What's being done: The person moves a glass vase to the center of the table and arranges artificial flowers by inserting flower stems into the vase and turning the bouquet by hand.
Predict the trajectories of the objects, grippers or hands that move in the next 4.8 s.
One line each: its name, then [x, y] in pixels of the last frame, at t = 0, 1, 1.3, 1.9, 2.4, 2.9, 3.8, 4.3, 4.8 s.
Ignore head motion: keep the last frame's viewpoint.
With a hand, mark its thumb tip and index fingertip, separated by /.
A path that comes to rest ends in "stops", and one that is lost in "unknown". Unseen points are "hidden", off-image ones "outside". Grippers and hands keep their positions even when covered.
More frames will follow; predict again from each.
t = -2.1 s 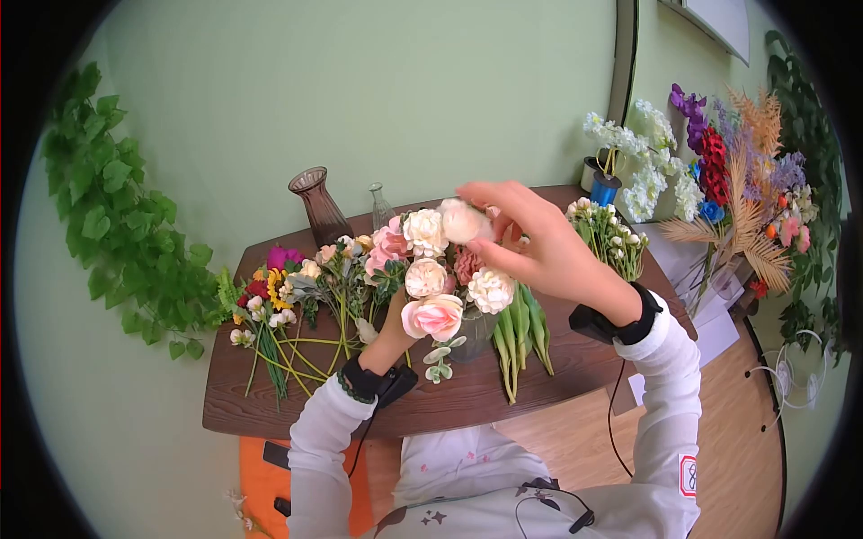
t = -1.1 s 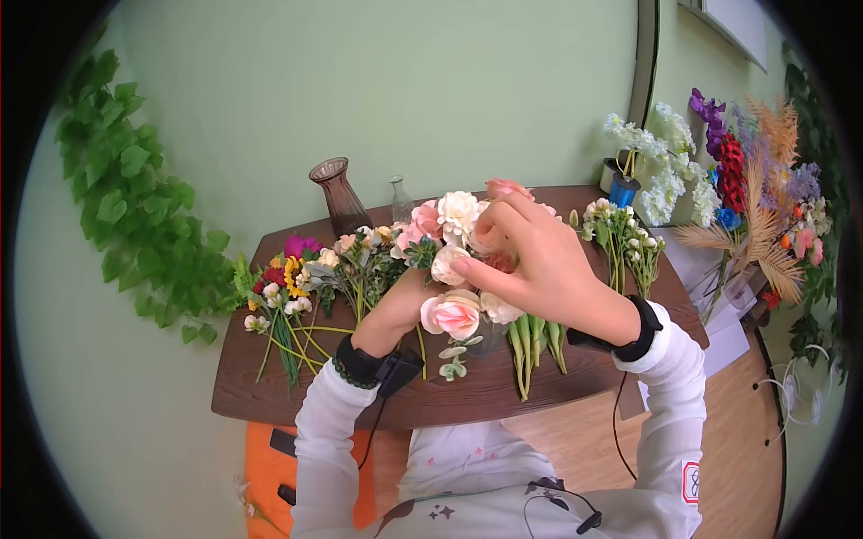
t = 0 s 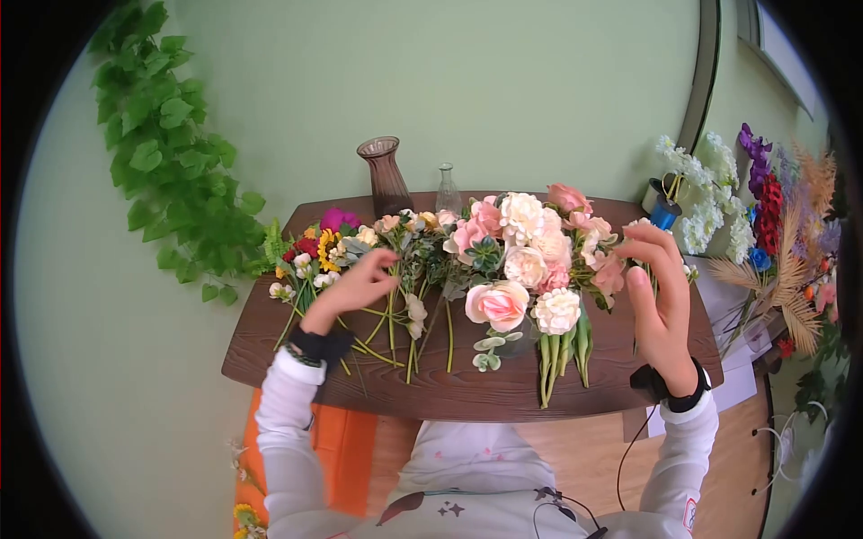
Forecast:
pink and white flower bouquet: [529, 259] [529, 259] [529, 259] [529, 259] [544, 261] [511, 255] [485, 257] stops
pale pink peony stem: [303, 267] [280, 232] [499, 337] [721, 334] [722, 248] [704, 225] [690, 216] [739, 298] [649, 243]
left hand: [394, 283]/[391, 259] [307, 262]/[309, 273] [461, 366]/[462, 358] [505, 395]/[504, 385] [525, 314]/[517, 271] [497, 304]/[498, 291] [474, 287]/[474, 270] [482, 291]/[486, 267] [502, 289]/[504, 260]
right hand: [631, 271]/[625, 252] [656, 286]/[640, 282] [565, 380]/[559, 347] [719, 331]/[698, 331] [728, 249]/[711, 237] [680, 236]/[661, 228] [679, 222]/[663, 206] [723, 289]/[715, 258] [629, 256]/[625, 229]

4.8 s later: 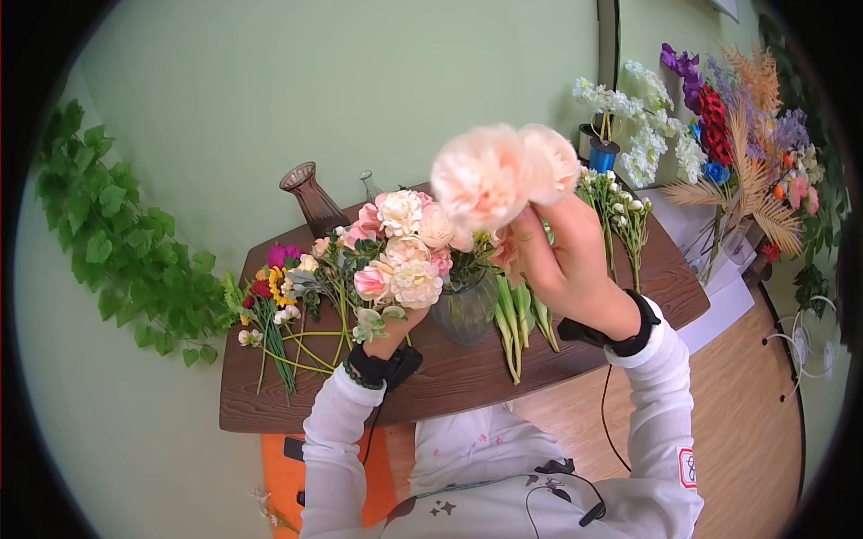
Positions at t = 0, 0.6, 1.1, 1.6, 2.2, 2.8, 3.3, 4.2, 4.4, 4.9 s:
pink and white flower bouquet: [410, 253] [409, 249] [417, 249] [419, 249] [431, 250] [442, 250] [441, 248] [454, 246] stops
pale pink peony stem: [502, 195] [479, 265] [459, 254] [472, 271] [469, 275] [465, 278] [475, 279] [491, 270] [495, 263] [507, 241]
right hand: [512, 214]/[496, 188] [492, 256]/[482, 243] [488, 256]/[484, 243] [500, 246]/[487, 234] [563, 226]/[553, 204] [537, 207]/[484, 206] [521, 205]/[476, 205] [536, 223]/[512, 225] [565, 220]/[559, 215] [628, 249]/[643, 237]

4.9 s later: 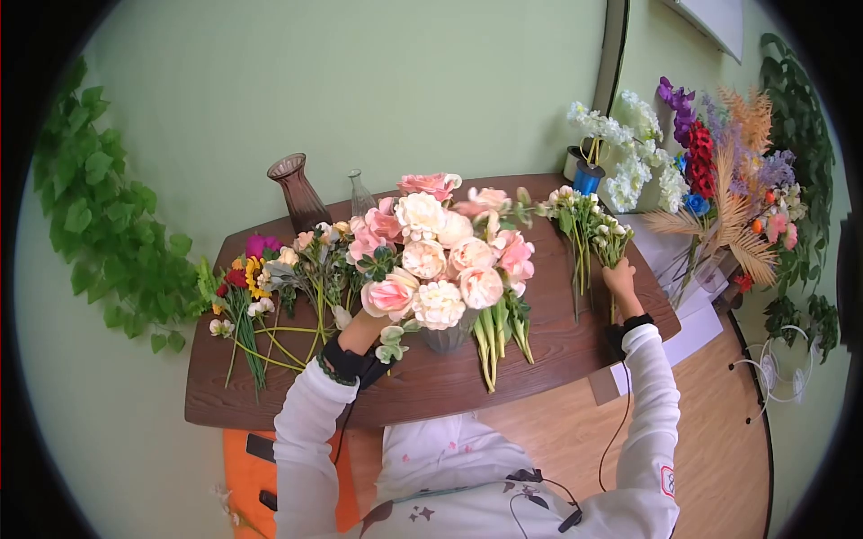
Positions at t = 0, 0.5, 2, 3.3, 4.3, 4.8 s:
pink and white flower bouquet: [448, 251] [453, 249] [429, 233] [414, 220] [415, 223] [425, 237]
pale pink peony stem: [496, 252] [512, 229] [484, 202] [462, 176] [457, 174] hidden
white rosebud bunch: [612, 251] [610, 248] [655, 210] [555, 217] [515, 213] [508, 215]
right hand: [605, 269]/[620, 259] [613, 276]/[622, 263] [602, 220]/[594, 200] [463, 287]/[470, 264] [484, 263]/[482, 240] [477, 273]/[478, 236]

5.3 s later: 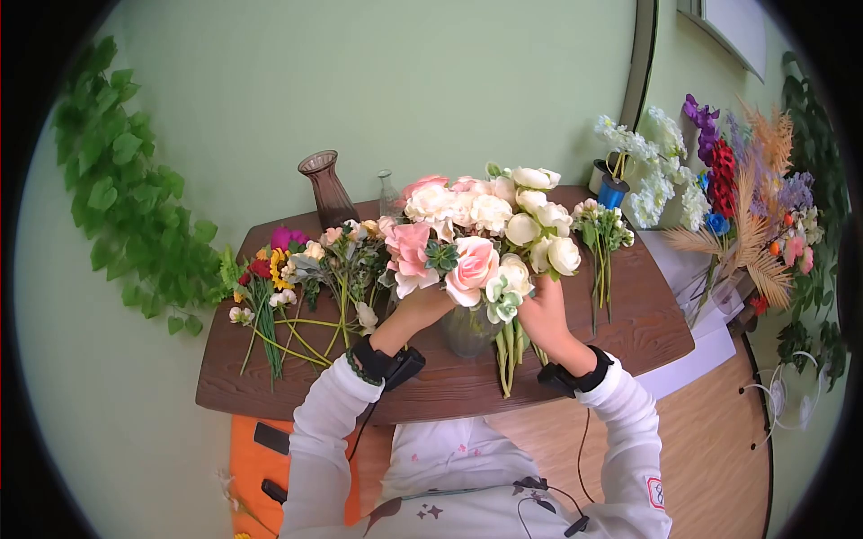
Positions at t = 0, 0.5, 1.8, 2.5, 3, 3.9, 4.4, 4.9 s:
white rosebud bunch: [541, 229] [542, 223] [558, 213] [558, 212] [555, 212] [546, 211] [543, 211] [546, 201]
small white ranunculus stem: hidden hidden [337, 293] [313, 254] [277, 212] [354, 249] [371, 267] [374, 280]
left hand: [473, 286]/[476, 262] [421, 298]/[412, 262] [346, 297]/[337, 301] [321, 264]/[319, 269] [294, 248]/[292, 251] [380, 296]/[378, 299] [399, 309]/[397, 309] [344, 299]/[336, 302]
right hand: [503, 279]/[509, 252] [505, 290]/[518, 260] [505, 300]/[521, 258] [513, 302]/[515, 266] [512, 302]/[514, 266] [489, 303]/[490, 269] [482, 297]/[483, 271] [496, 300]/[495, 280]

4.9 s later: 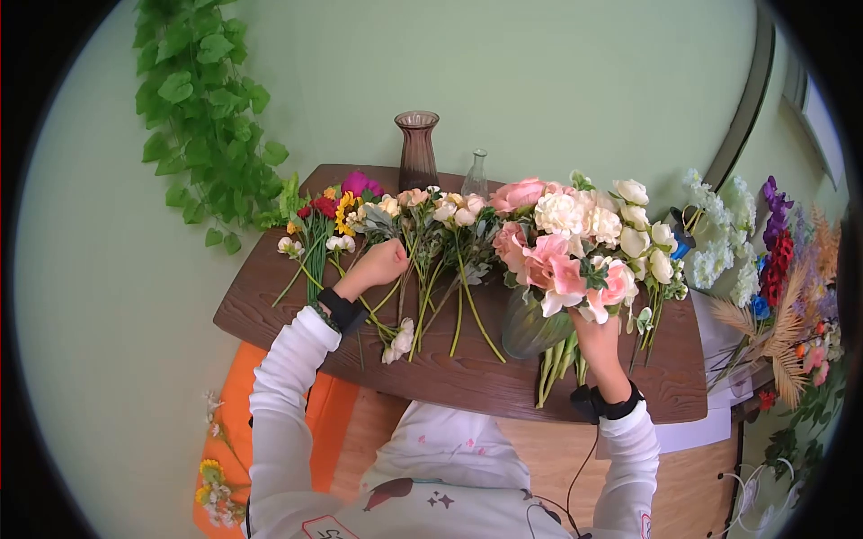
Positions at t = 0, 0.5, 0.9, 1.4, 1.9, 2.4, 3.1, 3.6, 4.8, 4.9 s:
peach and yellow flower bunch: [405, 220] [401, 223] [388, 186] [377, 141] [375, 141] [359, 171] [276, 205] [219, 202] [668, 215] [754, 252]
white bud sprigs with long green stems: hidden hidden hidden [413, 177] [415, 176] [415, 205] [464, 197] [451, 215] [448, 221] [448, 221]
left hand: [409, 263]/[399, 263] [412, 274]/[397, 271] [409, 242]/[400, 240] [396, 200]/[389, 197] [386, 200]/[383, 190] [378, 249]/[376, 236] [306, 263]/[302, 261] [246, 253]/[248, 252] [438, 302]/[452, 270] [485, 308]/[486, 274]

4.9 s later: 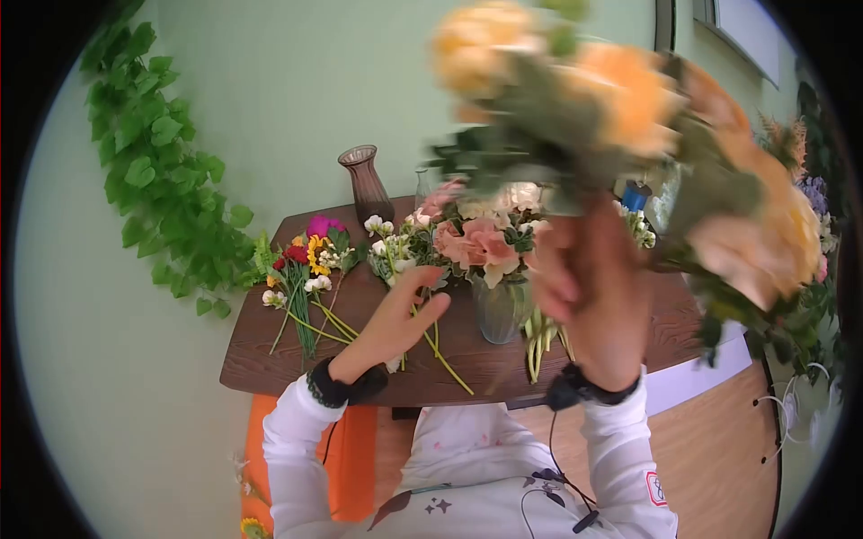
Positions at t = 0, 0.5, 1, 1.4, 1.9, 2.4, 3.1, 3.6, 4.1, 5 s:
pink and white flower bouquet: [492, 236] [504, 220] [492, 214] [483, 226] [479, 211] [477, 213] [477, 220] [474, 222] [479, 235] [481, 239]
white rosebud bunch: hidden [563, 190] [540, 177] [527, 182] [518, 174] [518, 172] [519, 178] [511, 179] [517, 199] [508, 191]
peach and yellow flower bunch: [627, 155] [689, 205] [617, 179] [609, 175] [621, 175] [710, 196] [624, 160] [587, 212] [583, 234] [580, 228]
left hand: [439, 298]/[436, 271] [512, 270]/[510, 252] [500, 266]/[499, 242] [486, 286]/[492, 260] [505, 272]/[500, 238] [507, 264]/[498, 235] [494, 278]/[491, 249] [492, 276]/[493, 250] [491, 273]/[491, 247] [483, 275]/[483, 250]
right hand: [597, 212]/[555, 212] [649, 225]/[649, 225] [573, 201]/[566, 201] [558, 207]/[558, 195] [580, 199]/[577, 202] [674, 184]/[658, 200] [587, 183]/[569, 203] [534, 250]/[538, 236] [528, 290]/[527, 278] [553, 298]/[546, 283]

